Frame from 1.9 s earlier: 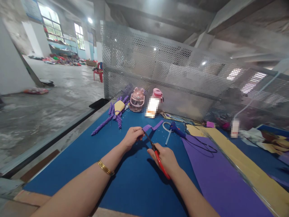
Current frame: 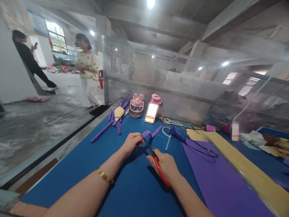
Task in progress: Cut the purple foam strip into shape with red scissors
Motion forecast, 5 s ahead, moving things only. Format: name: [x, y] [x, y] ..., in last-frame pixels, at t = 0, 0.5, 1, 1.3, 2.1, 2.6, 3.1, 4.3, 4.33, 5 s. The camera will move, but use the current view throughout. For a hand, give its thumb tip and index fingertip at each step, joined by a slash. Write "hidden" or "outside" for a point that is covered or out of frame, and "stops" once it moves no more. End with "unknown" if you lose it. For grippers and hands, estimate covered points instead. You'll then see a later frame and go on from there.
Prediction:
right hand: [148, 156]/[153, 157] [146, 160]/[152, 157] [147, 157]/[153, 157] [148, 157]/[154, 157] [148, 157]/[154, 157] [149, 155]/[153, 157] [149, 155]/[153, 156] [146, 164]/[152, 159] [146, 164]/[152, 159] [150, 159]/[153, 163]

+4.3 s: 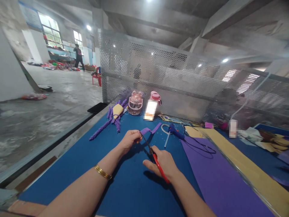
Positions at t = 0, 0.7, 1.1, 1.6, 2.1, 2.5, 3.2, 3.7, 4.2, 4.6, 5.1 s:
right hand: [145, 160]/[151, 155] [149, 156]/[152, 160] [147, 157]/[151, 160] [146, 157]/[152, 158] [146, 158]/[150, 155] [147, 155]/[151, 152] [146, 158]/[151, 154] [146, 158]/[151, 153] [147, 152]/[151, 154] [148, 151]/[151, 154] [149, 150]/[152, 154]

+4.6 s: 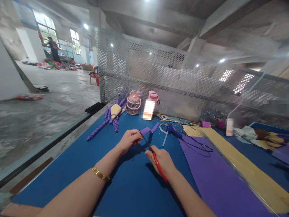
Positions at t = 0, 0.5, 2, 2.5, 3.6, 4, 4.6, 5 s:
left hand: [142, 135]/[141, 140] [142, 135]/[141, 140] [142, 135]/[139, 139] [142, 136]/[140, 140] [141, 136]/[139, 140] [139, 132]/[138, 136] [137, 131]/[137, 135] [139, 133]/[139, 137]
right hand: [146, 150]/[149, 154] [147, 150]/[150, 154] [145, 153]/[149, 158] [146, 150]/[147, 155] [149, 150]/[148, 160] [143, 157]/[147, 156] [144, 154]/[148, 155] [144, 154]/[148, 154]

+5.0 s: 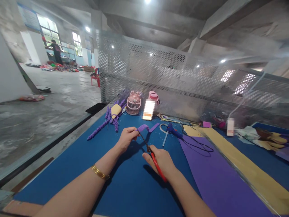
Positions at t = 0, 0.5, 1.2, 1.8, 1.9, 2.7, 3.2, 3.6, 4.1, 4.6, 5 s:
right hand: [143, 154]/[148, 153] [144, 153]/[147, 152] [145, 152]/[148, 152] [145, 153]/[148, 152] [145, 153]/[147, 152] [146, 155]/[146, 150] [144, 155]/[147, 151] [143, 154]/[149, 150] [143, 154]/[147, 148] [150, 166]/[149, 150] [148, 168]/[148, 153]

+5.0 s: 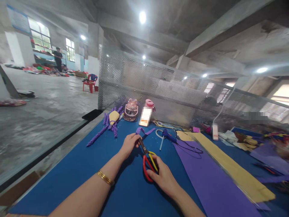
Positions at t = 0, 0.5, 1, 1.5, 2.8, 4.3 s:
red-handled scissors: [147, 158] [147, 152] [147, 154] [146, 154] [154, 149] [154, 153]
purple foam strip: [142, 130] [140, 128] [141, 130] [130, 126] [141, 131] [138, 131]
left hand: [140, 135]/[142, 140] [140, 131]/[141, 135] [140, 132]/[142, 136] [128, 128]/[133, 129] [141, 135]/[142, 136] [137, 134]/[138, 135]
right hand: [149, 171]/[147, 157] [143, 166]/[145, 153] [142, 170]/[143, 153] [142, 170]/[143, 153] [149, 155]/[152, 152] [151, 156]/[156, 157]

